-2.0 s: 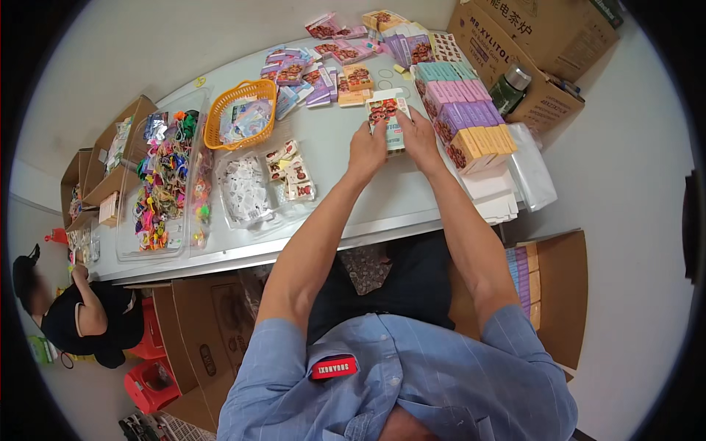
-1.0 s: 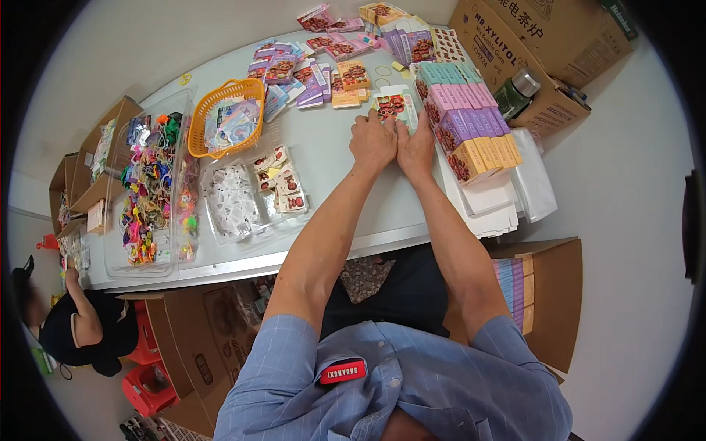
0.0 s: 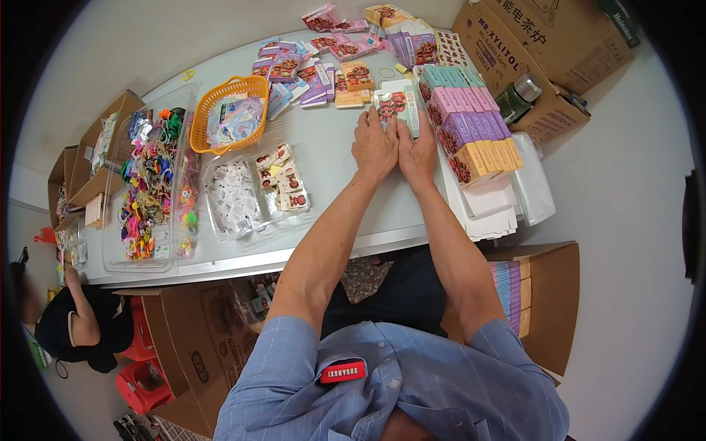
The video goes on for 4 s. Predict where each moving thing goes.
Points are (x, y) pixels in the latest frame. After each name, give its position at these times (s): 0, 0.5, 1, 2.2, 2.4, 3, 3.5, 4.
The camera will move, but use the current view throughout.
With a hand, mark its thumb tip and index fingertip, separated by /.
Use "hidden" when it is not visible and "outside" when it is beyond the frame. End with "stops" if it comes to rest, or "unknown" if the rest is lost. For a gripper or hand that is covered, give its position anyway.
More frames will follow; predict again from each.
small bunch of flat green cartons: hidden hidden (366, 125) (357, 203) (349, 204) stops
green cartoon carton: hidden hidden (358, 122) (331, 192) (348, 205) (342, 293) (335, 292) (345, 290)
left hand: (395, 121)/(371, 108) (391, 123)/(374, 111) (357, 124)/(363, 127) (325, 205)/(331, 207) (336, 219)/(348, 225) (357, 300)/(360, 263) (328, 298)/(307, 282) (340, 297)/(320, 279)
right hand: (401, 122)/(417, 111) (400, 125)/(416, 117) (384, 139)/(400, 124) (375, 197)/(377, 186) (385, 195)/(383, 188) (352, 295)/(345, 290) (340, 288)/(334, 286) (353, 286)/(346, 280)

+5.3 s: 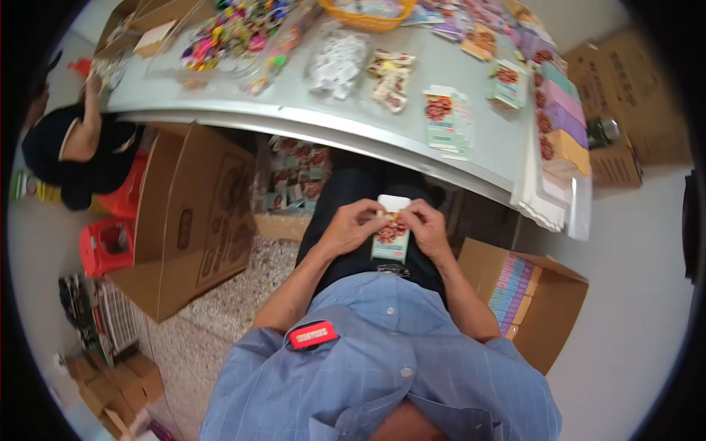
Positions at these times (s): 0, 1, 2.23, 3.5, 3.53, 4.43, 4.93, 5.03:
green cartoon carton: (392, 229) (393, 233) (391, 218) (343, 198) (336, 198) stops
green cartoon carton: hidden hidden hidden (286, 191) (285, 196) (312, 211) (319, 209) (320, 209)
left hand: (384, 225)/(385, 213) (388, 219)/(392, 213) (356, 203)/(355, 190) (278, 179)/(272, 171) (278, 181)/(272, 173) (302, 180)/(310, 184) (311, 170)/(316, 184) (313, 170)/(317, 185)
right hand: (403, 215)/(402, 216) (405, 224)/(399, 215) (401, 211)/(399, 190) (350, 189)/(342, 180) (344, 188)/(336, 177) (336, 186)/(337, 173) (337, 185)/(331, 182) (337, 185)/(331, 183)

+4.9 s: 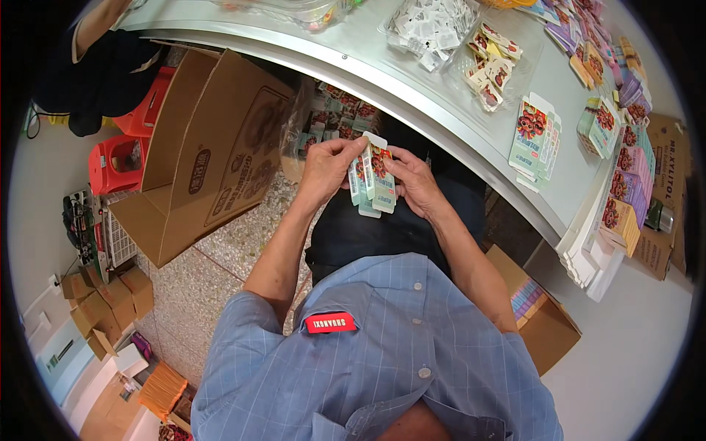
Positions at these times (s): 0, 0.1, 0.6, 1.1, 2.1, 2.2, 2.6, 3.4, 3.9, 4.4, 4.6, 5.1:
green cartoon carton: (381, 175) (381, 175) (376, 174) (384, 166) (413, 220) (414, 227) (422, 237) (425, 243) (424, 243) (427, 241) (465, 219) (472, 182)
green cartoon carton: (361, 184) (361, 184) (362, 183) (333, 153) hidden hidden hidden hidden hidden hidden hidden hidden
left hand: (363, 138)/(363, 153) (365, 139)/(365, 155) (358, 139)/(360, 158) (313, 130)/(309, 127) (403, 206)/(405, 195) (405, 209)/(408, 203) (415, 220)/(419, 212) (420, 228)/(426, 219) (420, 223)/(426, 218) (421, 237)/(427, 227) (433, 233)/(443, 208) (458, 187)/(460, 153)
right hand: (388, 161)/(380, 152) (387, 160)/(379, 153) (382, 162)/(373, 163) (395, 153)/(395, 145) (429, 213)/(431, 197) (429, 220)/(430, 209) (442, 226)/(445, 209) (444, 231)/(439, 222) (446, 228)/(440, 223) (442, 245)/(444, 226) (468, 239)/(480, 223) (517, 200)/(536, 164)

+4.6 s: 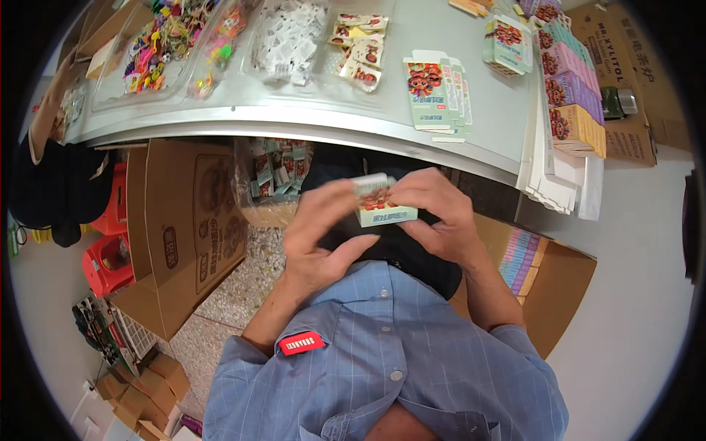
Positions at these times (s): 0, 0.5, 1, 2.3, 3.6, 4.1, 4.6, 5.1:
green cartoon carton: (382, 202) (375, 165) (346, 134) (325, 98) (345, 123) (319, 129) stops
bluish picture card: hidden hidden hidden outside (343, 110) hidden hidden hidden
left hand: (359, 227)/(353, 201) (361, 176)/(354, 144) (339, 151)/(327, 125) (315, 115)/(302, 95) (337, 141)/(329, 114) (310, 144)/(300, 122) stops
right hand: (399, 219)/(396, 200) (416, 160)/(425, 115) (381, 4)/outside outside (370, 60)/(343, 34) (358, 24)/(362, 24) (354, 34)/(355, 33) (356, 29)/(360, 24)

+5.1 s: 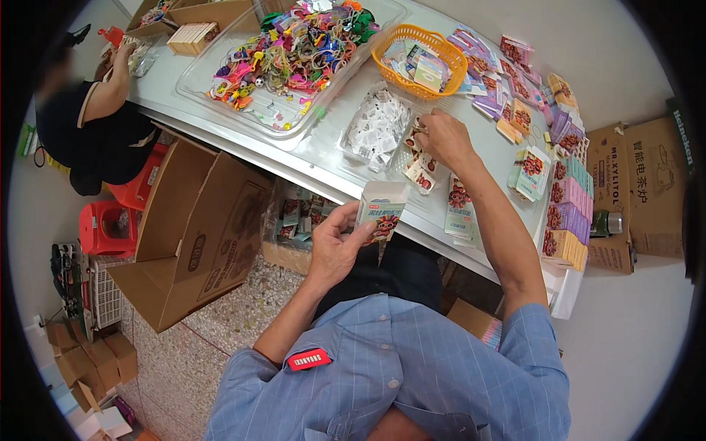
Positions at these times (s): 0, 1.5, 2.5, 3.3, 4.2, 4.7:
green cartoon carton: (381, 214) (379, 208) (378, 201) (379, 200) (348, 170) (346, 169)
left hand: (371, 224)/(366, 203) (370, 222)/(366, 200) (367, 212)/(363, 191) (370, 214)/(367, 193) (338, 182)/(333, 165) (337, 182)/(332, 165)
right hand: (424, 133)/(427, 128) (402, 139)/(409, 132) (401, 183)/(403, 174) (396, 183)/(399, 174) (302, 84)/(299, 86) (301, 84)/(305, 82)

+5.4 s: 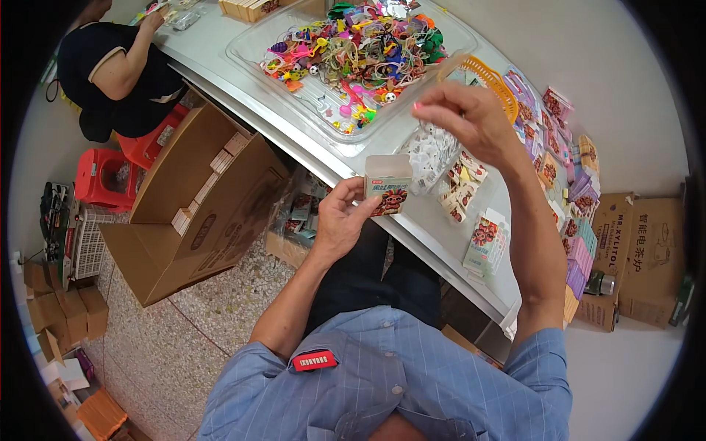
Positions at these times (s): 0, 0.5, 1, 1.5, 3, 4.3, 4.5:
green cartoon carton: (387, 187) (410, 203) (424, 212) (442, 240) (409, 321) (429, 308) (486, 302)
pink and orange plastic trinket: (419, 107) (433, 154) (442, 199) hidden hidden hidden hidden
left hand: (377, 200)/(373, 181) (402, 217)/(398, 195) (411, 225)/(409, 202) (425, 251)/(423, 223) (410, 311)/(416, 306) (421, 300)/(425, 295) (461, 289)/(464, 268)
right hand: (421, 113)/(423, 109) (427, 202)/(424, 183) (452, 202)/(452, 194) (484, 227)/(474, 223) (420, 320)/(422, 310) (431, 319)/(443, 302) (487, 314)/(505, 299)

